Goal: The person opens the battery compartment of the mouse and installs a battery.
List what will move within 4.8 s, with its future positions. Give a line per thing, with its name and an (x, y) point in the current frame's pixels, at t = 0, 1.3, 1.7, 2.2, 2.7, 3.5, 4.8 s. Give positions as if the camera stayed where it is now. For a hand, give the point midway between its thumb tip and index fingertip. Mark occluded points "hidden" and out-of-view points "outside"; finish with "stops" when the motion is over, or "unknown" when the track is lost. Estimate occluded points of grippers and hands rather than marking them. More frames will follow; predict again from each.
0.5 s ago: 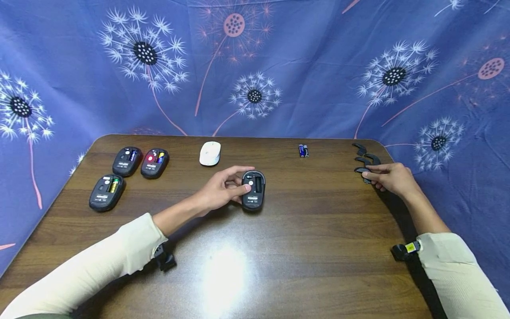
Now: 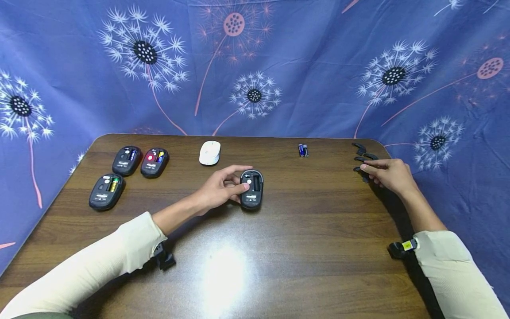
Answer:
black and silver battery: (305, 150) (305, 150) (305, 150) (306, 150) (310, 150) (317, 152) (283, 170)
right hand: (369, 165) (321, 151) (314, 147) (312, 147) (314, 149) (320, 149) (286, 166)

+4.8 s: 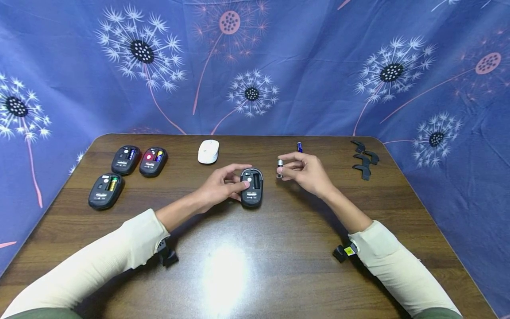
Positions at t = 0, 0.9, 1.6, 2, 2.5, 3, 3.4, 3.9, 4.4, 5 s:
black computer mouse: (252, 188) (254, 188) (254, 184) (254, 184) (254, 183) (240, 181) (226, 185) (208, 188) (193, 193) (169, 191)
black and silver battery: (280, 168) (259, 177) (260, 178) (260, 178) (259, 177) (244, 175) (231, 179) (213, 182) (198, 186) (175, 186)
left hand: (254, 176) (257, 176) (256, 173) (257, 173) (256, 171) (241, 169) (227, 173) (207, 178) (191, 183) (167, 181)
right hand: (284, 165) (262, 173) (262, 167) (262, 168) (259, 166) (251, 170) (239, 178) (222, 183) (207, 187) (183, 188)

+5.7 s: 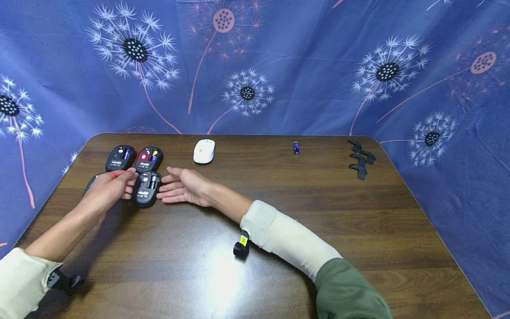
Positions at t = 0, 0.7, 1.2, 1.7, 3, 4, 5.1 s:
black computer mouse: (147, 189) (137, 188) (137, 187) hidden (135, 188) stops
white computer mouse: (204, 152) (204, 152) (204, 152) (204, 152) (204, 151) (211, 153) (242, 156)
left hand: (135, 173) (127, 172) (131, 166) (161, 165) (201, 156) (212, 163) (244, 165)
right hand: (165, 175) (155, 175) (164, 178) (179, 177) (210, 156) (217, 164) (254, 167)

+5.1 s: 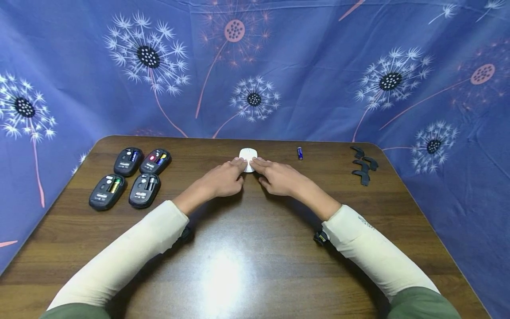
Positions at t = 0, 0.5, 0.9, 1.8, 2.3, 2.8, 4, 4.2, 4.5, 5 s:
white computer mouse: (248, 159) (257, 162) (258, 162) (257, 162) (259, 162) (259, 165) (255, 186) stops
white battery cover: hidden hidden hidden hidden hidden hidden (256, 174) (257, 175) (257, 173) (258, 164)
left hand: (250, 169) (260, 171) (260, 170) (255, 170) (259, 163) (262, 162) (259, 177) stops
right hand: (259, 171) (270, 172) (268, 171) (268, 166) (267, 162) (268, 161) (261, 176) (261, 177) (261, 176) (262, 165)

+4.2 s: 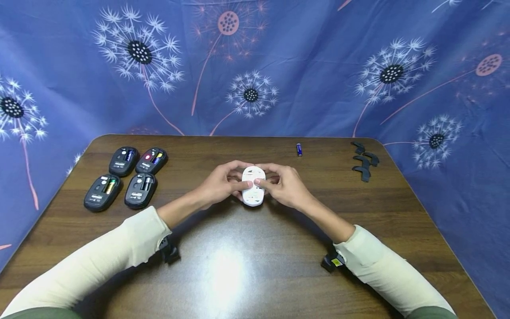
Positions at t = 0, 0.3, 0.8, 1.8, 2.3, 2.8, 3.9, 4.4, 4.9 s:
white battery cover: (255, 173) (254, 171) (255, 162) (289, 163) (322, 158) (339, 155) (344, 151) stops
right hand: (259, 175) (258, 174) (260, 163) (293, 162) (327, 155) (345, 152) (351, 150) (349, 145) (335, 143)

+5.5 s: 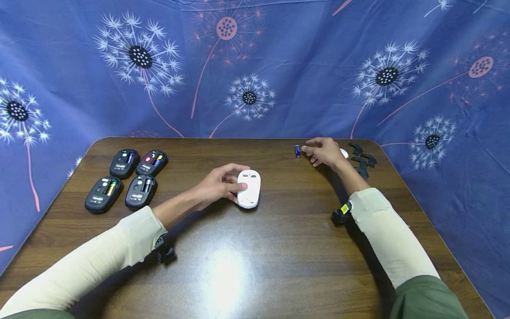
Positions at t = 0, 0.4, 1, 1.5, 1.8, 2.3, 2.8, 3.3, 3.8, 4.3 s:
blue battery: (297, 151) (297, 150) (296, 150) (285, 158) (272, 164) (253, 173) (250, 181) (250, 178) (248, 180) hidden
right hand: (309, 145) (299, 148) (299, 150) (289, 154) (275, 160) (257, 170) (252, 178) (252, 169) (251, 171) unknown

